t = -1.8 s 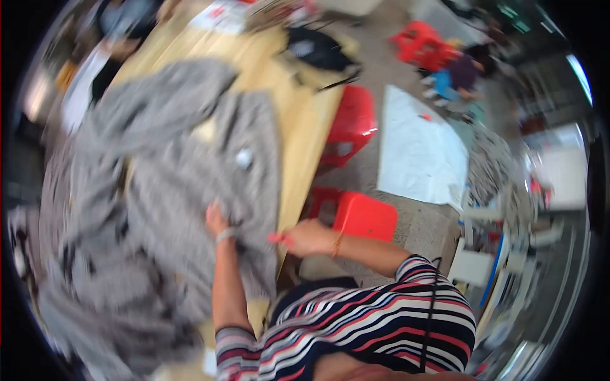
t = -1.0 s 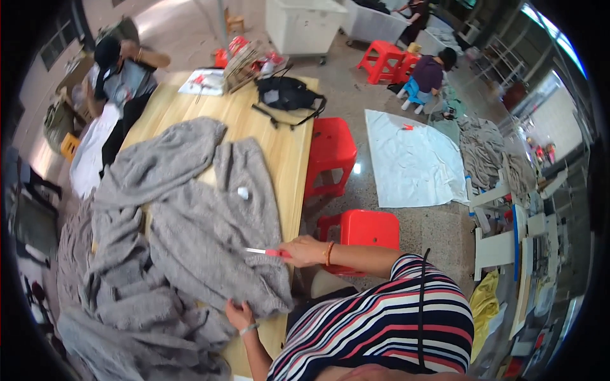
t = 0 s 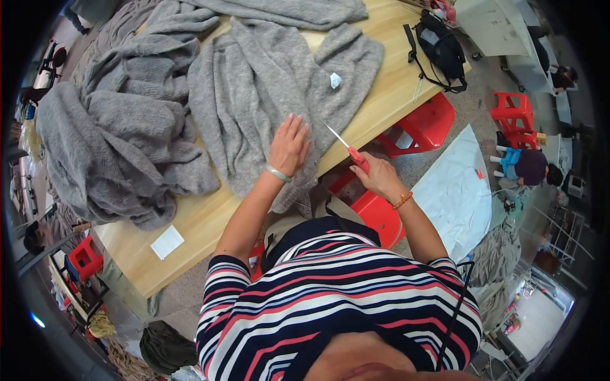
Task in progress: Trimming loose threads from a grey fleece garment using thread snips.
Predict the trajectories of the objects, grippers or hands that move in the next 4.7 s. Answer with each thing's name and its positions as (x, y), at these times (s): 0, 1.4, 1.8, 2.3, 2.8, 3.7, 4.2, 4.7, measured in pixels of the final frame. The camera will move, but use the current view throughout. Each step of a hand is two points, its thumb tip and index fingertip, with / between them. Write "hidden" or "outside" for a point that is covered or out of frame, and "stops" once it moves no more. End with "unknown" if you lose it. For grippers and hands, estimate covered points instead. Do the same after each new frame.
red-handled scissors: (351, 150) (337, 181) (326, 193) (332, 198) (326, 202) (346, 180) (362, 151) (303, 142)
grey fleece cardigan: (267, 100) (281, 98) (289, 92) (275, 97) (274, 98) (271, 98) (131, 128) (88, 139)
left hand: (308, 143)/(309, 126) (303, 157)/(304, 134) (298, 157)/(301, 132) (304, 160)/(306, 134) unknown
right hand: (354, 168)/(360, 159) (343, 200)/(350, 192) (330, 215)/(337, 210) (332, 216)/(340, 210) (332, 221)/(338, 216) (347, 199)/(354, 188) (356, 168)/(360, 162) (301, 163)/(311, 150)

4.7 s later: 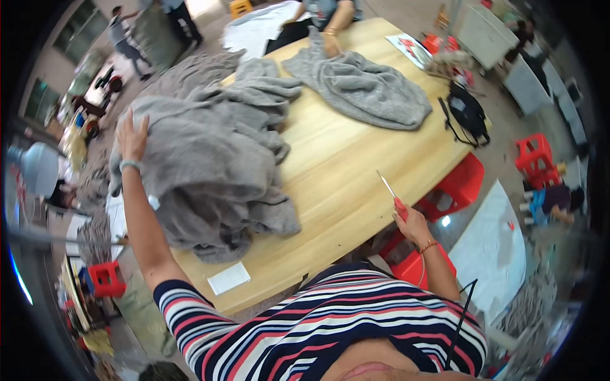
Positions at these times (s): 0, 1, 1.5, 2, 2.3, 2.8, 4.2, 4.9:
red-handled scissors: (396, 201) (445, 186) (448, 161) (437, 163) (440, 176) (426, 172) (405, 205) (402, 189)
grey fleece cardigan: (205, 157) (220, 106) stops
grey fleece cardigan: (362, 88) (377, 109) (362, 128) (357, 129) (354, 116) (350, 118) stops
left hand: (147, 120)/(130, 107) (394, 154)/(403, 135) (345, 159)/(346, 160) (397, 163)/(396, 154) (366, 105)/(364, 98) (359, 151)/(362, 149) (374, 184)/(378, 168) (368, 177)/(371, 166)
right hand: (396, 216)/(401, 207) (442, 196)/(446, 193) (447, 168)/(449, 168) (437, 171)/(439, 170) (439, 184)/(441, 181) (429, 181)/(430, 177) (413, 215)/(413, 211) (409, 202)/(410, 197)

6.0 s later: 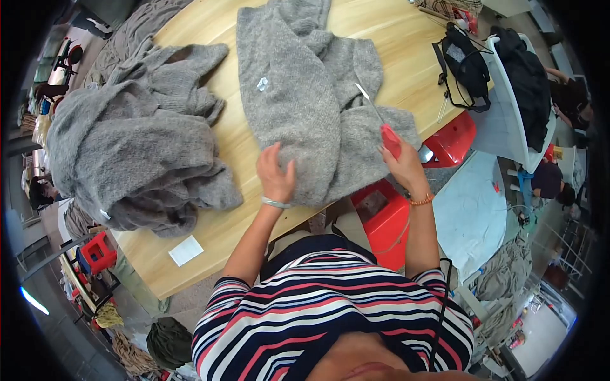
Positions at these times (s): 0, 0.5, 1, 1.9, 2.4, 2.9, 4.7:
red-handled scissors: (384, 127) (283, 49) outside (340, 76) (319, 81) (362, 74) (370, 86)
grey fleece cardigan: (310, 110) (309, 109) (286, 94) (329, 92) (327, 86) (357, 74) (357, 74)
left hand: (289, 160)/(278, 144) (307, 201)/(305, 190) (191, 180)/(176, 156) (271, 126)/(269, 131) (309, 162)/(308, 159) (239, 60)/(239, 64) outside
right hand: (383, 148)/(387, 130) (290, 62)/(300, 37) outside (342, 96)/(346, 83) (326, 100)/(328, 84) (362, 88)/(365, 84) (369, 96)/(365, 95)

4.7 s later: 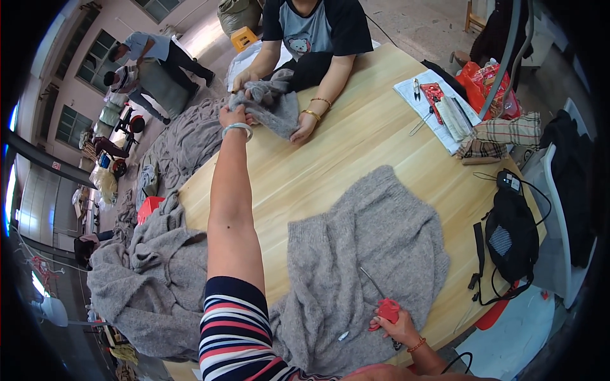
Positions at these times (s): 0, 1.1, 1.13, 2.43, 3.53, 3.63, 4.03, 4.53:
red-handled scissors: (385, 302) (389, 346) (387, 350) outside outside outside outside (355, 380)
grey fleece cardigan: (148, 300) (148, 300) (148, 300) (148, 300) (148, 300) (148, 300) (149, 295) (126, 257)
grey fleece cardigan: (267, 103) (242, 350) (244, 346) (269, 314) (270, 296) (266, 302) (260, 317) (260, 317)
left hand: (245, 104)/(235, 102) outside outside (296, 365)/(303, 358) (315, 363)/(316, 363) (305, 366)/(307, 364) (119, 305)/(105, 297) (51, 190)/(48, 178)
right hand: (378, 318)/(378, 311) (376, 360)/(380, 350) (375, 364)/(379, 354) outside outside outside outside outside/(358, 380)

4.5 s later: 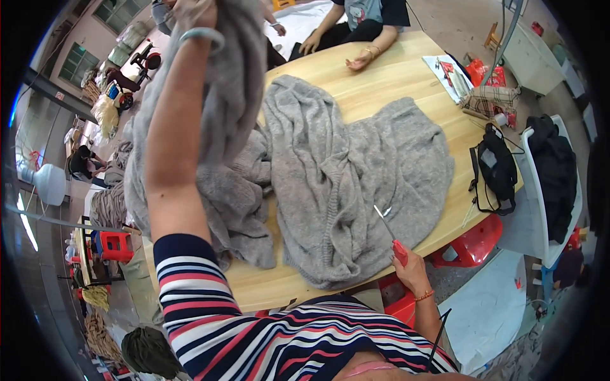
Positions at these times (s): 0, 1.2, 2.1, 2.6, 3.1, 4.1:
red-handled scissors: (396, 244) (371, 270) (375, 252) (372, 240) (367, 228) (363, 226)
grey fleece cardigan: (315, 181) (321, 182) (315, 171) (316, 167) stops
left hand: outside (335, 226)/(335, 228) (347, 197)/(345, 192) (339, 197)/(341, 196) stops
right hand: (393, 257)/(397, 247) (372, 289)/(378, 277) (377, 268)/(382, 256) (373, 258)/(379, 248) (370, 247)/(376, 237) (367, 244)/(372, 233)

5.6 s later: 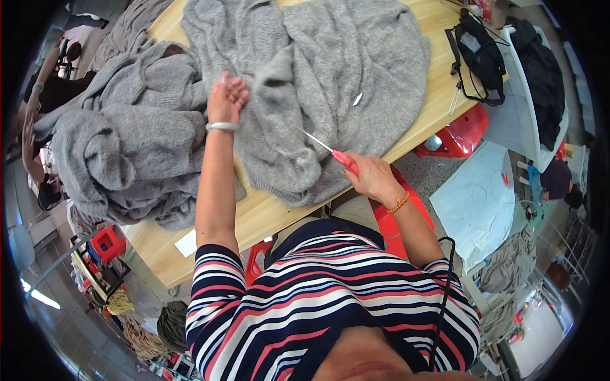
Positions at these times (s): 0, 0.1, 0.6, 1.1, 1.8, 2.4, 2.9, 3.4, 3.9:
red-handled scissors: (335, 154) (332, 162) (342, 186) (343, 200) (354, 208) (357, 215) (354, 217) (357, 212) (392, 170)
grey fleece cardigan: (253, 90) (252, 93) (261, 101) (260, 105) (269, 97) (270, 98) (270, 99) (261, 88) (204, 74)
left hand: (227, 81)/(231, 76) (238, 105)/(240, 101) (297, 154)/(294, 146) (294, 152)/(292, 135) (325, 165)/(322, 155) (313, 166)/(316, 165) (298, 157)/(309, 152) (319, 189)/(305, 184) (108, 120)/(108, 114)
right hand: (347, 172)/(346, 157) (343, 179)/(344, 164) (351, 204)/(351, 188) (353, 217)/(356, 204) (361, 226)/(364, 214) (364, 232)/(367, 217) (361, 236)/(365, 221) (366, 228)/(367, 214) (390, 182)/(398, 184)

